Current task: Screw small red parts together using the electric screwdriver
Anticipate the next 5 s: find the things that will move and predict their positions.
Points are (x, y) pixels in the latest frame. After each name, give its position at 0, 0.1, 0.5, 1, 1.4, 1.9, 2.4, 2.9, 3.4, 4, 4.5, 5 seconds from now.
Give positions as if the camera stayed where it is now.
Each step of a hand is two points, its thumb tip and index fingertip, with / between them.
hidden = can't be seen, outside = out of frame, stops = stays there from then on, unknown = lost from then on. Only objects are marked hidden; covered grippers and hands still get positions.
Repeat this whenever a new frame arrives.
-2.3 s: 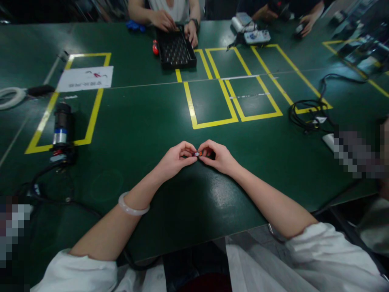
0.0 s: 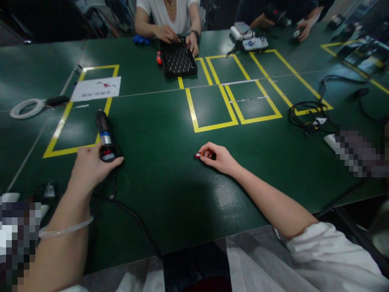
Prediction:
black electric screwdriver with blue and silver label: hidden hidden (184, 131) (192, 132) (192, 132) (187, 133) (132, 136) (82, 134) stops
small red part with silver piece: (198, 155) (197, 155) (199, 151) (200, 152) (198, 151) (187, 154) (131, 156) (84, 150) (80, 147) (199, 159) (201, 152) (201, 152)
right hand: (201, 159)/(200, 155) (201, 159)/(200, 155) (205, 155)/(203, 152) (204, 154)/(202, 154) (205, 152)/(199, 152) (201, 159)/(195, 152) (203, 158)/(197, 151) (202, 158)/(197, 152) (202, 158)/(197, 153) (201, 162)/(197, 153) (201, 157)/(203, 153) (201, 153)/(202, 153)

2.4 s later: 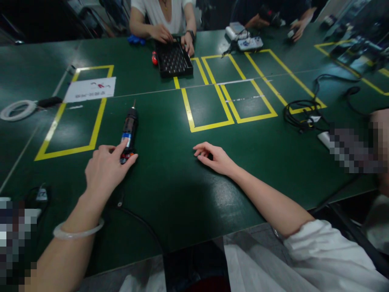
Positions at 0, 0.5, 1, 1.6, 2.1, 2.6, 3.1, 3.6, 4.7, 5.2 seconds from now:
black electric screwdriver with blue and silver label: (127, 136) (76, 136) (75, 135) (74, 135) (74, 135) (74, 135) (74, 135) (74, 135) hidden (168, 133)
small red part with silver piece: (126, 157) (78, 152) (74, 149) (196, 159) (198, 152) stops
left hand: (136, 154)/(126, 141) (91, 149)/(75, 142) (88, 148)/(77, 149) (198, 157)/(201, 138) (195, 149)/(196, 154) (198, 156)/(196, 152) (198, 157)/(195, 152) (194, 154)/(194, 149) unknown

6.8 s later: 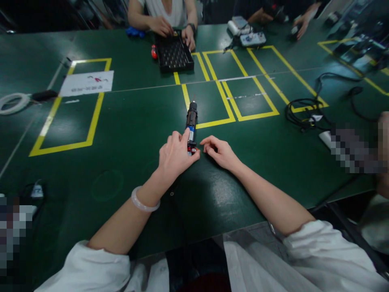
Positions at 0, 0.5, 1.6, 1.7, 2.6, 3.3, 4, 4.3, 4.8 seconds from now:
black electric screwdriver with blue and silver label: (191, 130) (134, 128) (79, 126) stops
small red part with silver piece: (193, 150) (137, 150) (88, 137) (100, 138) (198, 152) stops
left hand: (197, 151)/(190, 130) (146, 147)/(131, 131) (91, 139)/(84, 140) unknown
right hand: (207, 148)/(201, 146) (206, 149)/(200, 150) (204, 150)/(200, 151) (204, 150)/(199, 151) (197, 156)/(198, 152) (198, 152)/(198, 149) (198, 156)/(197, 149) stops

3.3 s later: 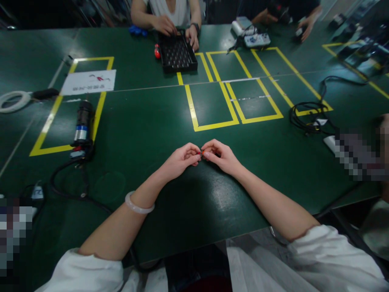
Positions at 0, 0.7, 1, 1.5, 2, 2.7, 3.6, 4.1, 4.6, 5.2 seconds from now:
black electric screwdriver with blue and silver label: (82, 128) (82, 128) (82, 128) (82, 128) (82, 128) (82, 128) (82, 128) hidden hidden (185, 131)
left hand: (203, 158)/(201, 154) (203, 159)/(199, 155) (201, 160)/(198, 154) (201, 160)/(198, 154) (202, 160)/(198, 153) (202, 160)/(199, 155) (122, 141)/(108, 126) unknown

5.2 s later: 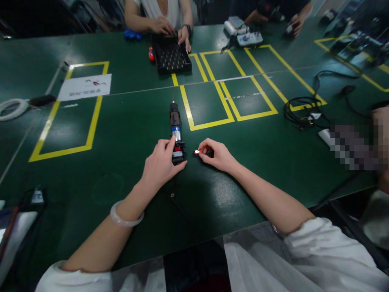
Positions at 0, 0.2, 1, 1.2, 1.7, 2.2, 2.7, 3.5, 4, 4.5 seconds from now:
black electric screwdriver with blue and silver label: (176, 130) (189, 130) (189, 130) (189, 130) (170, 130) (117, 131) (74, 132) stops
small red part with silver piece: (196, 152) (199, 150) (197, 151) (195, 151) (172, 152) (128, 152) (80, 151) (195, 151) stops
left hand: (183, 162)/(175, 137) (193, 162)/(188, 138) (200, 158)/(191, 136) (201, 153)/(190, 133) (179, 151)/(173, 135) unknown

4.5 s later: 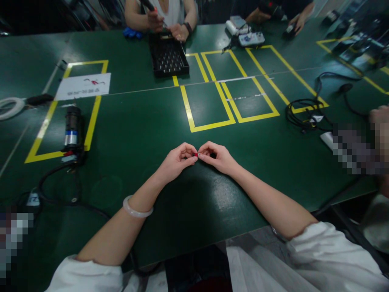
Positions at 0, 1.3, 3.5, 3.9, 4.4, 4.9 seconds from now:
black electric screwdriver with blue and silver label: (72, 132) (72, 132) (101, 134) (171, 134) (190, 134) (189, 135)
left hand: (199, 159)/(196, 154) (198, 160)/(196, 153) (121, 158)/(107, 145) (180, 163)/(171, 141) (197, 166)/(190, 140) (200, 155)/(189, 134)
right hand: (198, 157)/(199, 155) (200, 158)/(198, 153) (201, 158)/(198, 154) (202, 156)/(200, 152) (201, 156)/(200, 154) (207, 154)/(201, 150)

